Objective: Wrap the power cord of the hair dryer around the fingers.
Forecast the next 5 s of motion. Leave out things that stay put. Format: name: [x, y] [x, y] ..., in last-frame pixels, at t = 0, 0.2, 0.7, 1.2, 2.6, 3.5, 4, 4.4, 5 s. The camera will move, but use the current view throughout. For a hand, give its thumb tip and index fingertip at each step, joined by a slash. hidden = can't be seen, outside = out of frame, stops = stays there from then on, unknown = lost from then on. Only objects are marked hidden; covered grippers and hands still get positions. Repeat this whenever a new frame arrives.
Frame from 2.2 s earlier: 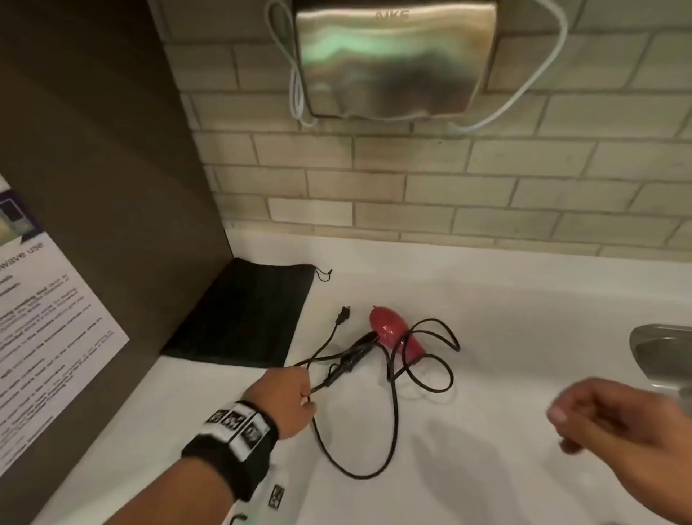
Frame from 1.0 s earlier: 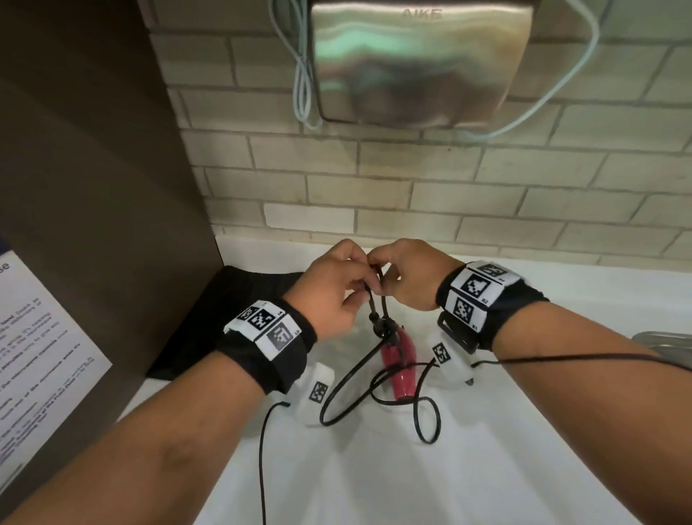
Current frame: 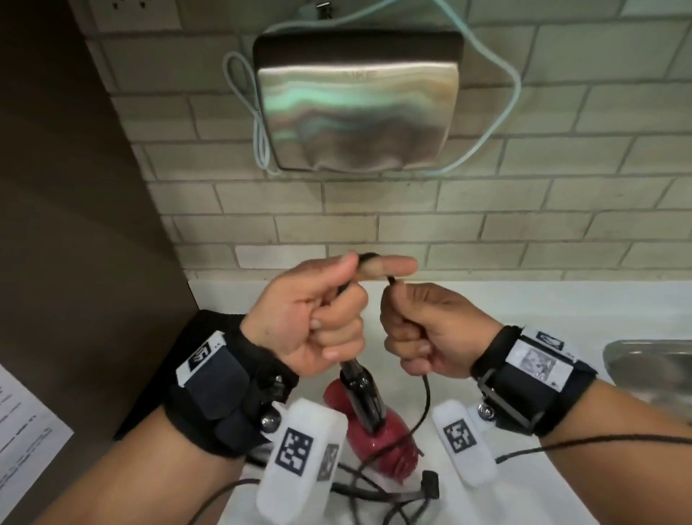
red hair dryer with black handle: [374, 431] [332, 428] [342, 385] [333, 441] [336, 413] [318, 457] [322, 437] [331, 401] [320, 405]
black power cord: [416, 373] [379, 284] [358, 340] [408, 322] [325, 298] [375, 277] [338, 276] [301, 224] [287, 233]
left hand: [361, 259]/[413, 264] [321, 234]/[368, 224] [352, 265]/[366, 255] [377, 318]/[390, 312] [294, 220]/[316, 188] [327, 289]/[376, 310] [321, 263]/[378, 280] [228, 175]/[292, 158] [218, 187]/[278, 165]
right hand: [382, 294]/[401, 324] [378, 297]/[406, 334] [343, 350]/[375, 373] [428, 332]/[460, 336] [338, 318]/[339, 339] [416, 329]/[437, 338] [374, 271]/[365, 308] [350, 324]/[357, 331] [361, 315]/[350, 354]

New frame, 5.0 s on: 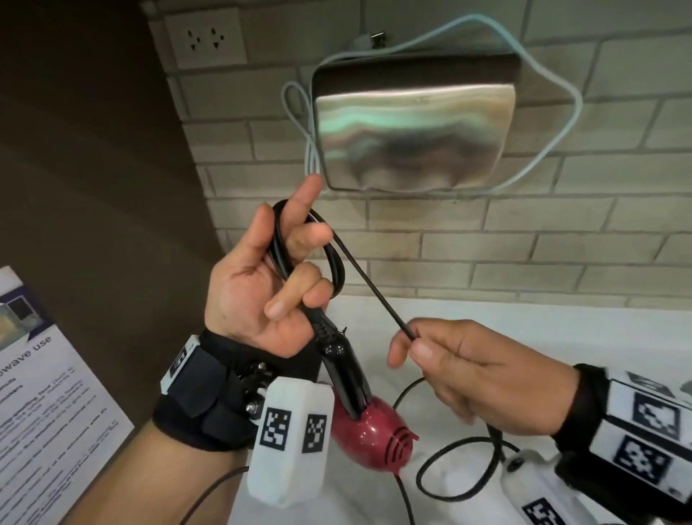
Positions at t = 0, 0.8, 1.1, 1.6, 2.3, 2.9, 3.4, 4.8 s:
red hair dryer with black handle: [365, 424] [400, 465] [370, 467] [377, 424] [264, 447] [383, 488] [369, 430] [391, 417]
black power cord: [344, 254] [370, 248] [354, 257] [404, 299] [379, 302] [378, 294] [335, 247] [353, 252]
left hand: [283, 211]/[336, 190] [353, 243]/[419, 255] [311, 209]/[358, 186] [414, 267]/[436, 274] [380, 307]/[360, 339] [362, 260]/[424, 261] [315, 211]/[378, 197] [372, 241]/[359, 201]
right hand: [414, 339]/[401, 377] [386, 278]/[389, 307] [391, 349]/[390, 361] [413, 323]/[431, 362] [429, 331]/[430, 306] [402, 268]/[392, 311] [369, 268]/[366, 319] [379, 332]/[379, 376]

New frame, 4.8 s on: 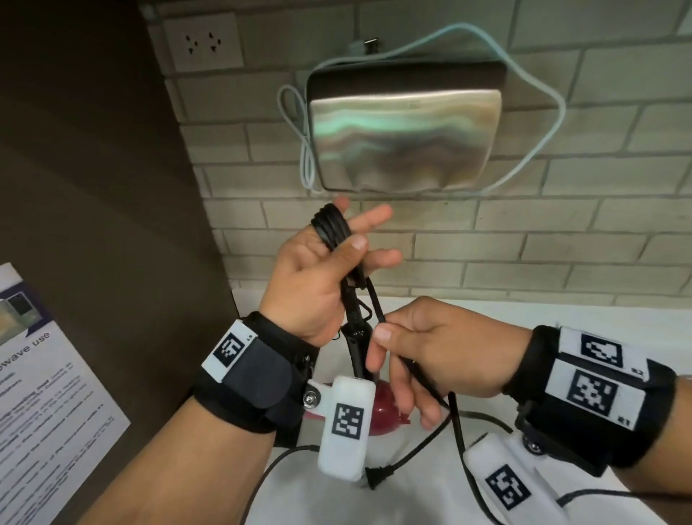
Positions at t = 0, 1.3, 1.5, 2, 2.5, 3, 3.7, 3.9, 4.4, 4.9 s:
red hair dryer with black handle: [382, 406] [272, 417] [191, 442] [301, 455] [352, 461] [354, 424] [350, 410] [372, 392] [357, 411] [294, 392]
black power cord: [346, 249] [340, 288] [338, 311] [341, 291] [341, 277] [325, 248] [315, 228] [312, 245] [356, 260] [316, 269]
left hand: [363, 239]/[351, 201] [332, 292]/[325, 305] [329, 313]/[348, 328] [348, 280]/[377, 303] [322, 243]/[383, 250] [293, 216]/[352, 206] [266, 196]/[324, 175] [285, 196]/[324, 176] [385, 273]/[376, 283] [359, 336]/[342, 248]
right hand: [370, 326]/[370, 368] [443, 327]/[453, 338] [453, 287]/[455, 288] [368, 246]/[369, 247] [354, 252]/[346, 276] [354, 302]/[335, 304] [369, 285]/[368, 292] [361, 289]/[353, 308] [382, 335]/[390, 352] [462, 356]/[453, 377]

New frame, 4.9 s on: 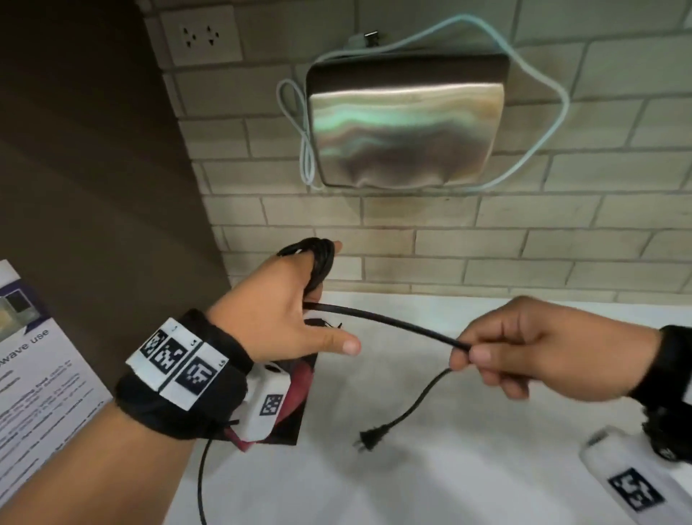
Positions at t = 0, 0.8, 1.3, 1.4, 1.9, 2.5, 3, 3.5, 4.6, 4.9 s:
red hair dryer with black handle: [294, 390] [327, 449] [346, 452] [356, 445] [364, 459] [343, 364] [313, 443] [373, 462] [380, 438] [353, 395]
black power cord: [317, 265] [360, 282] [350, 261] [345, 251] [354, 231] [333, 223] [358, 293] [368, 271] [369, 255] [321, 221]
left hand: [359, 333]/[343, 244] [349, 243]/[403, 279] [330, 222]/[374, 257] [327, 208]/[347, 250] [318, 188]/[330, 223] [345, 209]/[370, 202] [392, 326]/[390, 294] [350, 225]/[409, 253] [338, 194]/[342, 236] [271, 168]/[285, 202]
right hand: [464, 354]/[455, 374] [391, 239]/[380, 252] [375, 242]/[356, 270] [356, 243]/[334, 246] [358, 232]/[357, 260] [362, 362]/[361, 350] [477, 287]/[465, 290] [396, 232]/[378, 243] [364, 197]/[372, 230] [409, 272]/[411, 298]

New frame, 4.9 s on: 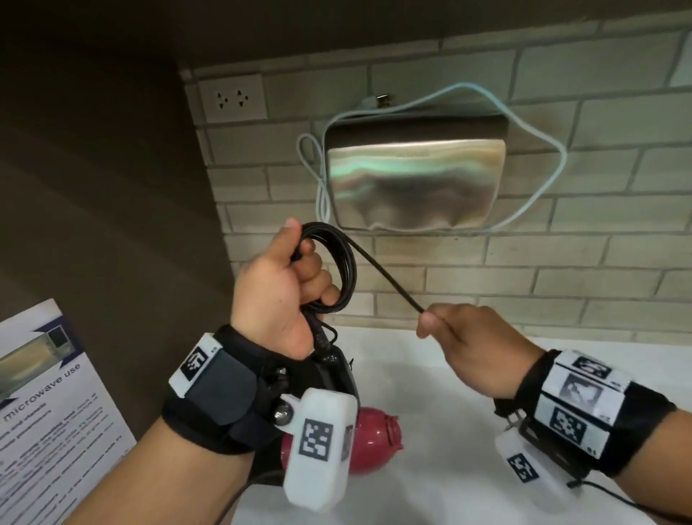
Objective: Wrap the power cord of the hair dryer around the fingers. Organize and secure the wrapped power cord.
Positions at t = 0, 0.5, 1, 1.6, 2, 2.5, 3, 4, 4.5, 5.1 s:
red hair dryer with black handle: [368, 437] [369, 420] [386, 499] [404, 420] [348, 440] [357, 430] [355, 423] [342, 418] [315, 432] [346, 420]
black power cord: [337, 265] [389, 275] [423, 348] [410, 319] [444, 359] [429, 340] [403, 310] [374, 315] [372, 348] [397, 322]
left hand: [294, 219]/[306, 251] [385, 262]/[386, 290] [423, 299]/[412, 334] [415, 319]/[415, 328] [432, 337]/[426, 347] [417, 316]/[410, 318] [380, 299]/[371, 305] [365, 295]/[360, 306] [373, 326]/[353, 343] [385, 300]/[383, 312]
right hand: [421, 313]/[423, 338] [368, 355]/[382, 359] [394, 332]/[395, 293] [425, 298]/[404, 290] [472, 274]/[449, 285] [426, 321]/[414, 328] [380, 335]/[383, 294] [428, 336]/[430, 326] [449, 348]/[483, 316] [410, 318]/[398, 312]

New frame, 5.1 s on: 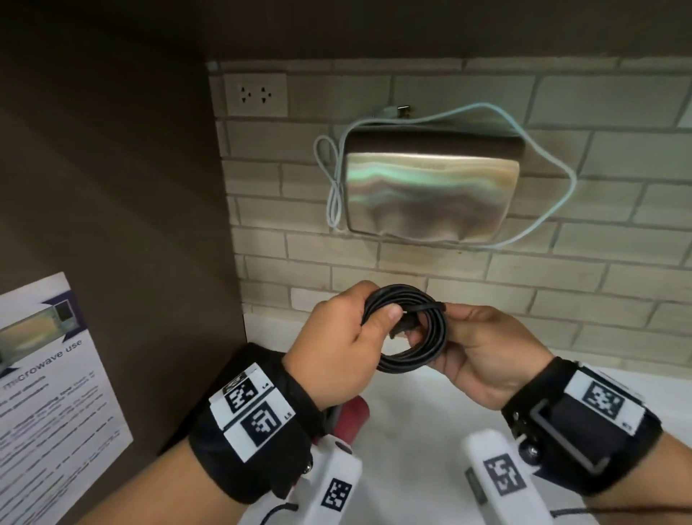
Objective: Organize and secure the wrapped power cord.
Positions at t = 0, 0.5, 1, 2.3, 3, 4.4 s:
red hair dryer with black handle: [348, 418] hidden hidden [353, 438] [322, 437] [396, 523]
black power cord: [404, 327] [433, 338] [415, 304] [402, 332] [403, 353] [452, 427]
left hand: [395, 305]/[392, 316] [422, 313]/[415, 317] [393, 302]/[385, 300] [400, 318]/[396, 334] [428, 340]/[409, 354] [458, 427]/[442, 438]
right hand: [417, 325]/[405, 317] [441, 330]/[403, 321] [402, 309]/[390, 311] [428, 385]/[409, 361] [440, 390]/[419, 382] [466, 413]/[470, 436]

